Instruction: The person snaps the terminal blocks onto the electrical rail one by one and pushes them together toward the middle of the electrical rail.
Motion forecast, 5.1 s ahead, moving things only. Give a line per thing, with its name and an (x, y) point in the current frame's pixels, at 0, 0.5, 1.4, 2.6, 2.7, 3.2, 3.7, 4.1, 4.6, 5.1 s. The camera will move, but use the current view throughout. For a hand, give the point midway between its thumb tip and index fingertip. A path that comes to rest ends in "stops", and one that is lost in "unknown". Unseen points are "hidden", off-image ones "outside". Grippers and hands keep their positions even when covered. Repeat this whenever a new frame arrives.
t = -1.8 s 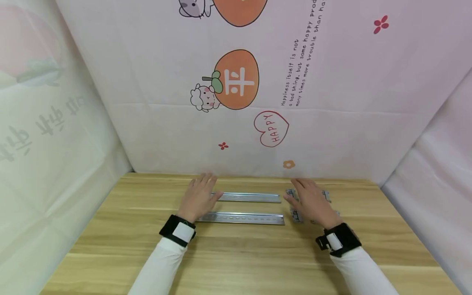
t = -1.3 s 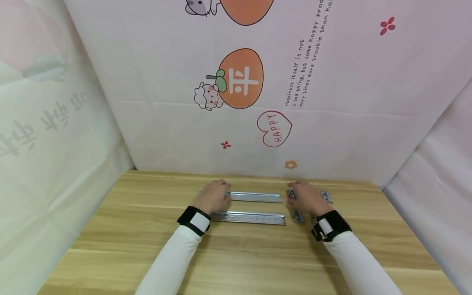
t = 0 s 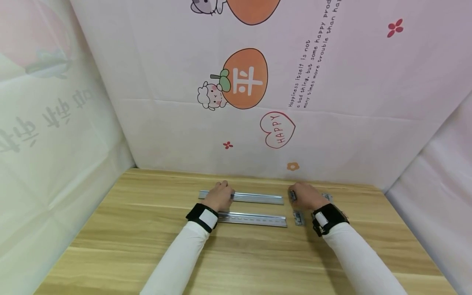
gray terminal block: (294, 196) (293, 195) (281, 192) (248, 193) (247, 193) (241, 195) stops
right hand: (296, 200) (297, 198) (282, 195) (252, 189) (251, 189) (245, 190) stops

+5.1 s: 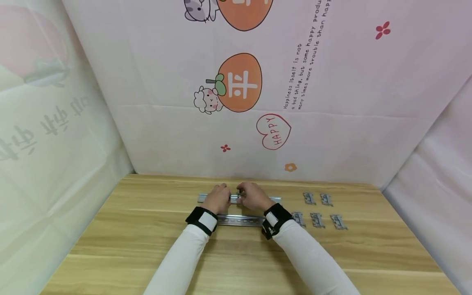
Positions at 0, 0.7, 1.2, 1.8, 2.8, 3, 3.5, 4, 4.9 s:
gray terminal block: (309, 198) (309, 198) (309, 198) (309, 198) hidden hidden (306, 195) (305, 195) (268, 193)
right hand: (242, 195) (241, 195) (241, 195) (241, 195) (292, 193) (303, 191) (309, 199) (311, 201) (271, 190)

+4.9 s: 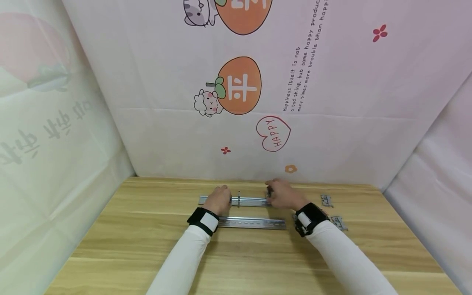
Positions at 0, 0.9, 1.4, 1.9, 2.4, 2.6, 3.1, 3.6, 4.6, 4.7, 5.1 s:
gray terminal block: (268, 195) (246, 197) (242, 199) stops
right hand: (271, 192) (249, 193) (246, 193) (245, 195) (245, 197) (245, 197) (244, 198) (243, 197) (293, 192) (301, 192) (316, 193)

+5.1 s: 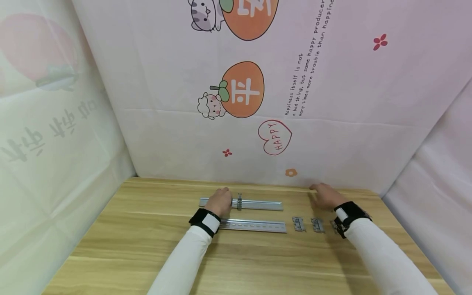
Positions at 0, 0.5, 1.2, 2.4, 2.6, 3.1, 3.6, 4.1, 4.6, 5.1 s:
gray terminal block: (325, 202) (323, 201) (324, 203) (324, 201) (322, 197) (297, 194) (274, 200) (260, 200) (250, 200) (245, 200)
right hand: (316, 197) (324, 204) (328, 208) (329, 206) (325, 204) (300, 198) (278, 198) (265, 197) (253, 197) (249, 197)

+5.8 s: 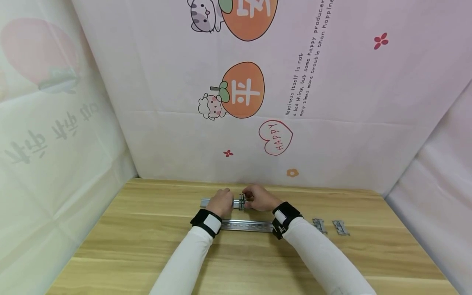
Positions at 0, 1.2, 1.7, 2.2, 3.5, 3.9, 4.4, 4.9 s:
left hand: (236, 207) (236, 208) (236, 207) (240, 207) (238, 205) (228, 204) (219, 207) (218, 205)
right hand: (248, 200) (246, 204) (248, 200) (251, 205) (255, 207) (271, 208) (277, 210) (280, 206)

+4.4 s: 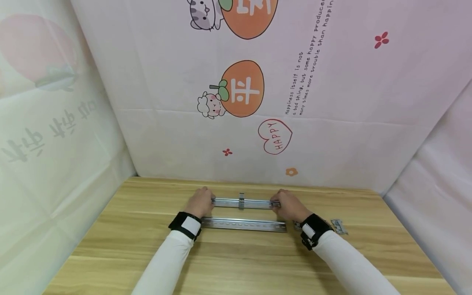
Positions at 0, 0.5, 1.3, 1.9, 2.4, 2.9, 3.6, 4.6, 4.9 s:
gray terminal block: hidden hidden hidden hidden hidden (297, 221) (298, 223) (287, 216) (272, 216)
left hand: (218, 206) (217, 203) (222, 202) (233, 225) (237, 224) (238, 223) stops
right hand: (276, 209) (279, 205) (273, 206) (266, 224) (270, 225) (294, 225) (302, 227) (288, 218) (275, 215)

